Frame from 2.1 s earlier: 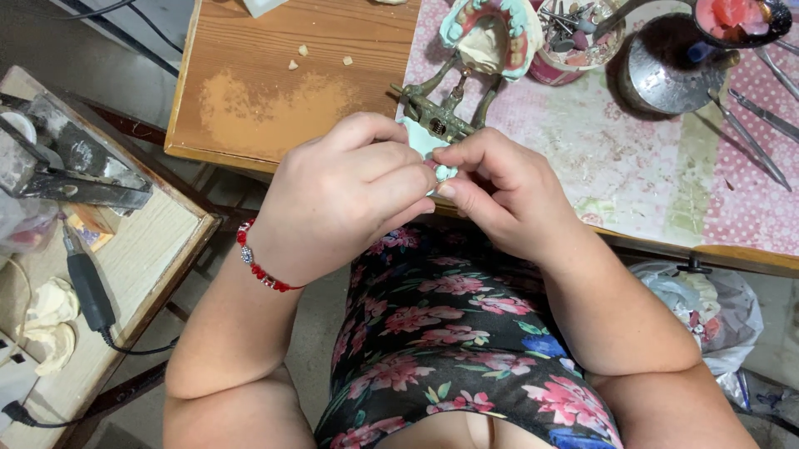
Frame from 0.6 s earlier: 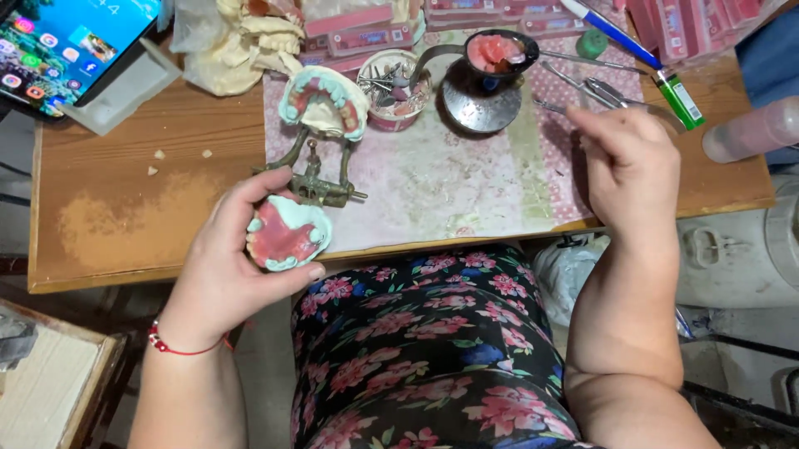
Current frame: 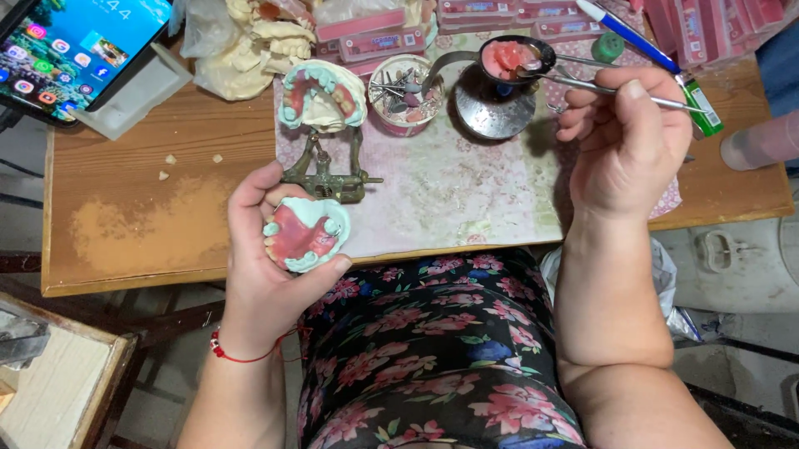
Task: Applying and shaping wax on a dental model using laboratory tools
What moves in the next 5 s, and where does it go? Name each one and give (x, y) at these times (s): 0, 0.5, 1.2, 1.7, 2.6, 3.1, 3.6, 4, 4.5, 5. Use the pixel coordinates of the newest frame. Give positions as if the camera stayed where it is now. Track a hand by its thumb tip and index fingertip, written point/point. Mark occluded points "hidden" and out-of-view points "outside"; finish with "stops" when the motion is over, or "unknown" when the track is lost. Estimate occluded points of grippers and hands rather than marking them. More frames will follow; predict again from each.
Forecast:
slim double-ended metal wax spatula: (614, 92) (586, 129) (348, 285) (345, 293) (613, 107) (607, 104) (359, 283) (330, 301) (307, 314) (322, 319)
right hand: (627, 83)/(607, 81) (614, 128)/(594, 118) (412, 264)/(400, 251) (409, 268)/(396, 259) (630, 94)/(622, 93) (633, 97)/(614, 90) (426, 257)/(417, 245) (405, 270)/(399, 256) (390, 278)/(377, 269) (400, 285)/(387, 278)

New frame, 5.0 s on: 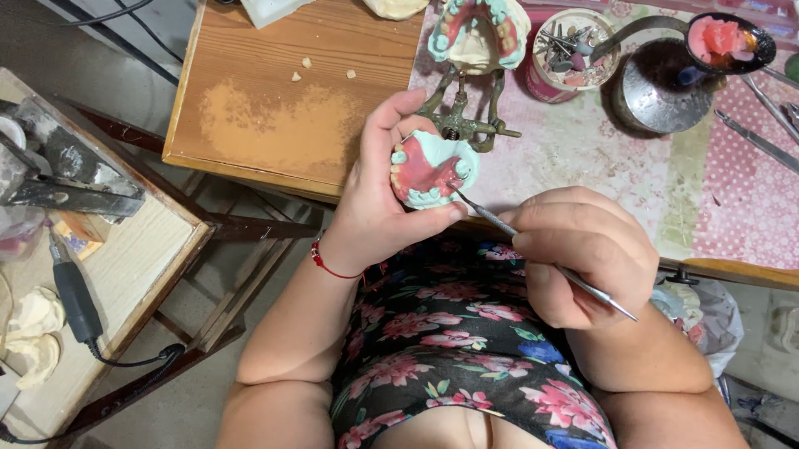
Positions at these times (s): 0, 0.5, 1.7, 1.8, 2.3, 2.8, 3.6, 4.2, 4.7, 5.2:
dental model with pink wax on a hinged articulator: (433, 170) (434, 169) (432, 174) (431, 173) (424, 167) (421, 149) (417, 152) (414, 156) (408, 150) (410, 146)
slim double-ended metal wax spatula: (542, 252) (546, 254) hidden hidden hidden hidden hidden hidden outside (767, 172)
round metal alcohol burner: (663, 89) (663, 89) (663, 89) (663, 89) (663, 89) (678, 96) (678, 124) stops
left hand: (462, 209)/(419, 96) (462, 209)/(418, 95) (461, 213)/(421, 103) (458, 208)/(420, 100) (445, 210)/(421, 95) (440, 194)/(414, 85) (437, 199)/(399, 83) (436, 196)/(384, 85) (432, 186)/(372, 89) (429, 191)/(371, 89)
right hand: (541, 251)/(521, 240) (544, 251)/(523, 243) (798, 170)/(790, 162) outside outside (749, 134)/(794, 105) (729, 197)/(773, 154) (793, 187)/outside unknown

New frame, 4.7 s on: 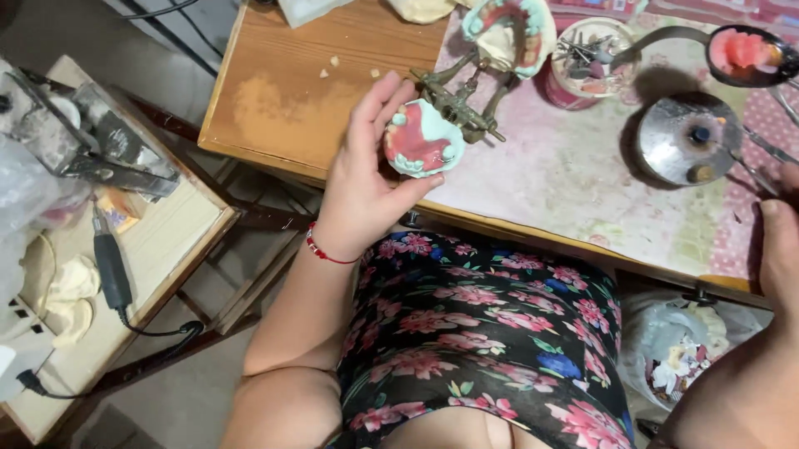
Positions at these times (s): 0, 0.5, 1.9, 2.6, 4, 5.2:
dental model with pink wax on a hinged articulator: (422, 140) (424, 135) (446, 138) (452, 148) stops
slim double-ended metal wax spatula: outside (788, 184) stops
flat metal wax carving knife: (772, 147) (772, 147) hidden (480, 180) (475, 184) (467, 182)
left hand: (443, 177)/(391, 79) (441, 181)/(391, 79) (466, 183)/(446, 95) (474, 190)/(449, 93) (468, 192)/(454, 97) (467, 188)/(452, 96)

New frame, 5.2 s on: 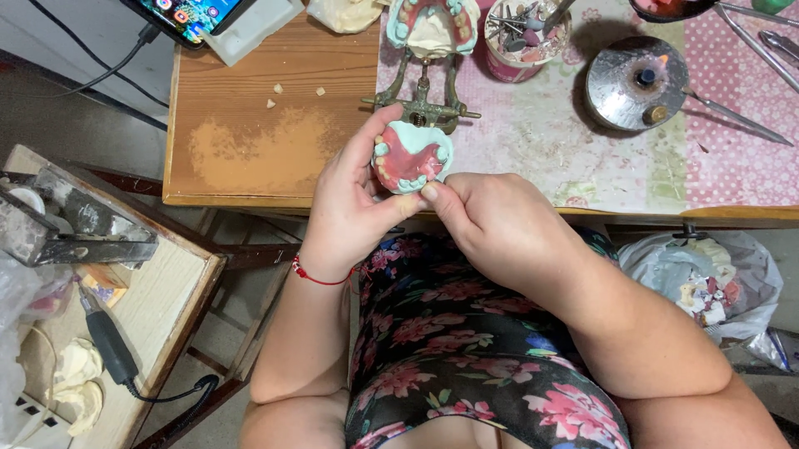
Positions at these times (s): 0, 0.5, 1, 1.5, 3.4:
dental model with pink wax on a hinged articulator: (412, 157) (411, 155) (412, 155) (403, 160) (374, 151)
flat metal wax carving knife: (439, 183) (430, 180) (449, 172) (715, 5) (708, 65)
left hand: (434, 195)/(398, 109) (433, 196)/(397, 108) (431, 200)/(397, 109) (425, 206)/(391, 110) (327, 223)/(322, 229)
right hand: (427, 190)/(462, 227) (430, 188)/(465, 228) (459, 182)/(489, 223) outside/(784, 67) (761, 261)/(749, 244)

